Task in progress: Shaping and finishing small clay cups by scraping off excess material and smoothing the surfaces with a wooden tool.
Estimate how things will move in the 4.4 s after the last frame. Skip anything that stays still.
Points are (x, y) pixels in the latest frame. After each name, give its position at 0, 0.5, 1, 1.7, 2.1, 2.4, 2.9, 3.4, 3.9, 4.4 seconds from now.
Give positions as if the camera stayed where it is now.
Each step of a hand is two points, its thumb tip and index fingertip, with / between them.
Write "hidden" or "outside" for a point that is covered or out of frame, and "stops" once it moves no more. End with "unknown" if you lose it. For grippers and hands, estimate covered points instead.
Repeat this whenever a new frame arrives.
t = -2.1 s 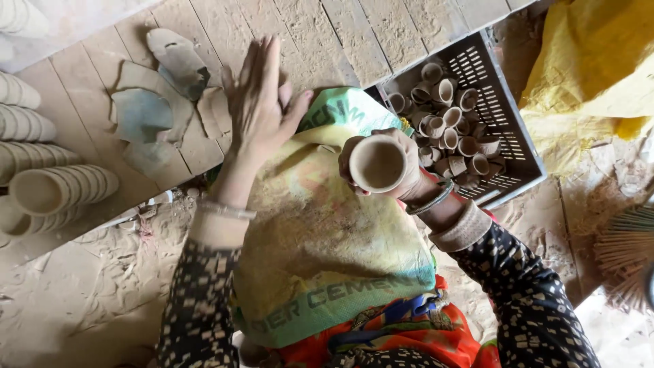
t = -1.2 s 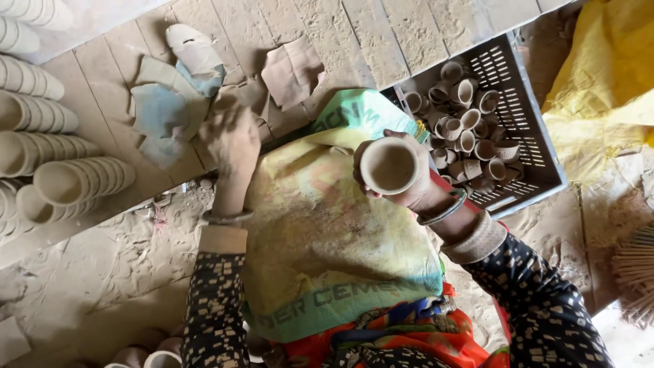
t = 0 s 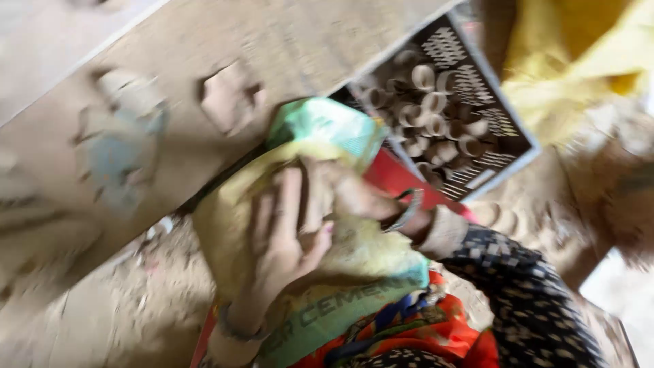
small clay cup: (319, 189) (302, 197) (280, 207) (309, 204) (285, 238) (300, 205) (306, 213) (311, 221) (317, 229) (346, 207)
beige sandpaper piece: (307, 199) (303, 197) (299, 196) (327, 224) (321, 227) (317, 229) hidden hidden hidden (247, 214)
right hand: (313, 164)/(296, 170) (297, 188)/(296, 164) (281, 216)/(281, 213) (307, 225)/(306, 190) (282, 232)/(304, 232) (294, 217)/(304, 194) (293, 245)/(303, 242) (306, 217)/(310, 203) (326, 241)/(320, 231) (358, 165)/(326, 202)

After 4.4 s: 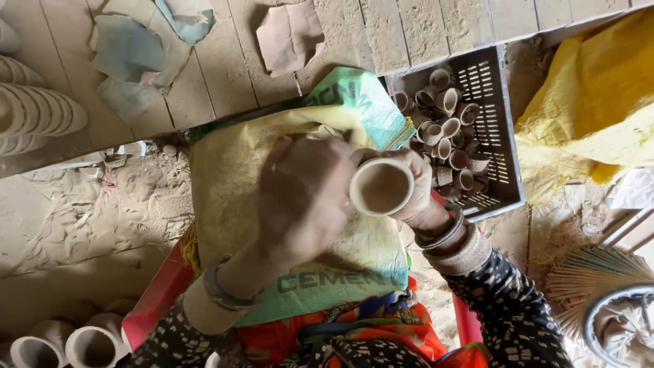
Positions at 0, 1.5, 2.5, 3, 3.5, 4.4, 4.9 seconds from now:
small clay cup: (381, 187) (366, 174) (383, 167) (382, 161) (385, 171) stops
beige sandpaper piece: (325, 143) (333, 183) (338, 138) (358, 175) (334, 141) (357, 198) (376, 202)
left hand: (334, 178)/(343, 163) (376, 208)/(379, 195) (371, 187)/(388, 176) (391, 190)/(391, 180) (368, 176)/(384, 168) (393, 203)/(388, 193) (385, 205)/(394, 188)
right hand: (412, 152)/(363, 175) (376, 150)/(359, 150) (380, 147)/(367, 141) (398, 133)/(382, 144) (386, 150)/(372, 152) (383, 160)/(376, 147) (393, 151)/(377, 146)

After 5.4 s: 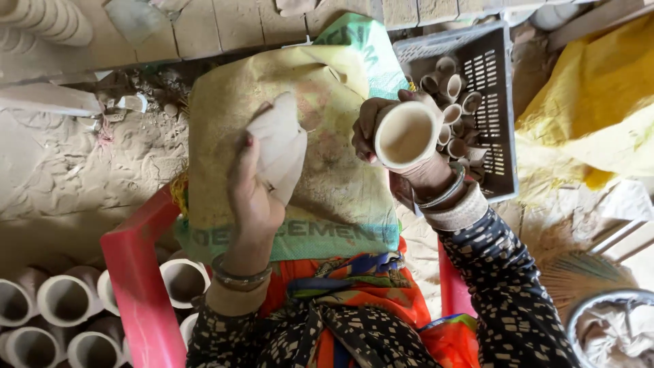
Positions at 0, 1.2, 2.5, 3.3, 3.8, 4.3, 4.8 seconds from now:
small clay cup: (406, 136) (320, 155) (373, 143) (364, 148) (362, 151) (358, 165) (361, 158)
beige sandpaper piece: (278, 146) (300, 140) (319, 165) (277, 171) (285, 185) (324, 190) (342, 184)
left hand: (250, 141)/(262, 108) (272, 148)/(294, 110) (367, 180)/(371, 157) (299, 193)/(317, 177) (280, 194)/(272, 163) (365, 204)/(370, 182) (369, 194)/(372, 180)
right hand: (397, 98)/(372, 112) (329, 167)/(319, 150) (391, 118)/(366, 120) (349, 162)/(348, 130) (383, 112)/(347, 123) (365, 137)/(342, 152) (357, 142)/(350, 139)

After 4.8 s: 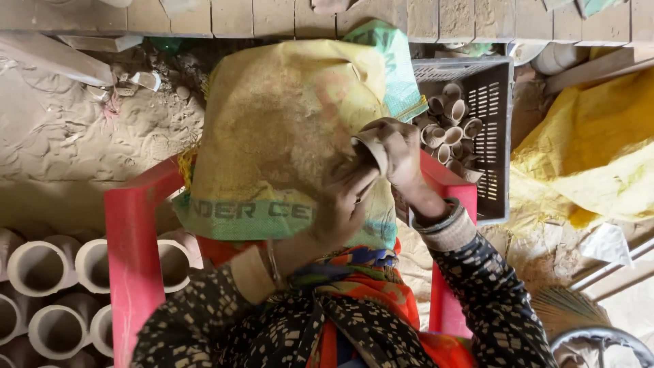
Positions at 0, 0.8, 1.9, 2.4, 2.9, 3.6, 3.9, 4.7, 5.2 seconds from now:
small clay cup: (372, 152) (385, 148) (366, 145) (314, 160) (371, 157) (368, 162) (367, 165) (363, 157) (383, 153)
beige sandpaper piece: (353, 172) (290, 154) (275, 163) (303, 151) (272, 154) (304, 164) (343, 184) (346, 178) (317, 170)
left hand: (376, 185)/(382, 171) (290, 150)/(295, 127) (258, 150)/(268, 128) (268, 140)/(289, 124) (240, 148)/(263, 130) (354, 190)/(358, 167) (353, 199)/(366, 178) (358, 188)/(364, 170) (318, 177)/(324, 150)
right hand: (371, 137)/(364, 134) (396, 128)/(380, 125) (388, 119)/(361, 123) (332, 166)/(329, 150) (395, 124)/(355, 132) (383, 132)/(352, 141) (370, 150)/(360, 146) (361, 142)/(359, 139) (384, 132)/(367, 131)

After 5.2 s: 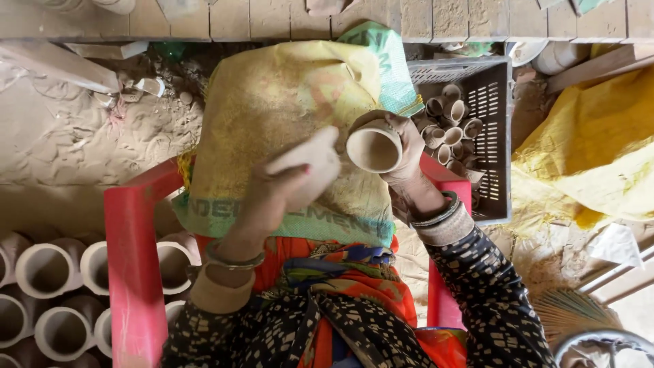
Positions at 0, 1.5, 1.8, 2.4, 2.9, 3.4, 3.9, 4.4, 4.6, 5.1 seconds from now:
small clay cup: (374, 148) (357, 161) (360, 153) (363, 148) (356, 152) (390, 142) (328, 148) (376, 122) (334, 153) (382, 151)
beige sandpaper piece: (310, 167) (307, 167) (313, 151) (313, 141) (320, 158) (277, 156) (317, 129) (271, 136) (312, 141) (288, 151)
left hand: (310, 173)/(316, 147) (350, 193)/(353, 168) (349, 183)/(346, 171) (352, 168)/(348, 149) (358, 173)/(360, 155) (274, 161)/(283, 138) (284, 137)/(303, 118) (262, 133)/(279, 119) (292, 143)/(308, 122) (272, 149)/(283, 130)
right hand: (375, 128)/(358, 127) (377, 138)/(342, 142) (375, 134)/(346, 138) (379, 124)/(355, 125) (363, 134)/(355, 125) (410, 108)/(376, 116) (352, 162)/(341, 153) (355, 151)/(361, 130) (341, 165)/(344, 132) (403, 120)/(364, 130)

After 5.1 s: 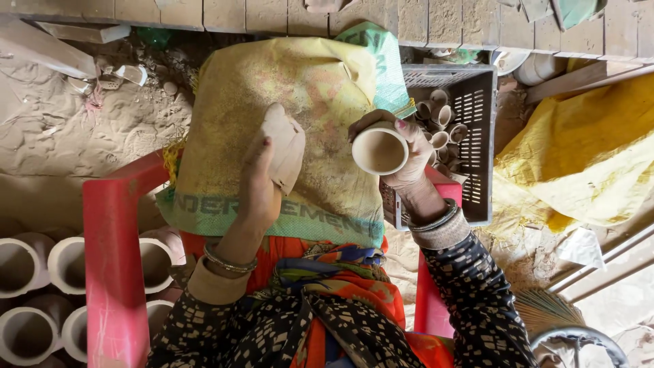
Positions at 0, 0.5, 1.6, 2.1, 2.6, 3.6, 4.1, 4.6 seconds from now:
small clay cup: (380, 150) (379, 156) (378, 143) (391, 146) (373, 150) (367, 145) (394, 146) (390, 128)
beige sandpaper piece: (283, 146) (316, 163) (342, 164) (313, 160) (356, 174) (325, 155) (291, 162) (289, 163)
left hand: (267, 143)/(278, 124) (357, 190)/(367, 166) (369, 171)/(387, 156) (314, 163)/(321, 146) (373, 184)/(378, 167) (365, 167)/(364, 156) (292, 169)/(297, 138) (292, 172)/(296, 141)
right hand: (403, 120)/(362, 128) (400, 136)/(364, 133) (383, 126)/(379, 121) (427, 119)/(384, 119) (386, 132)/(372, 131) (372, 129)/(370, 124) (412, 114)/(372, 132) (408, 103)/(376, 116)

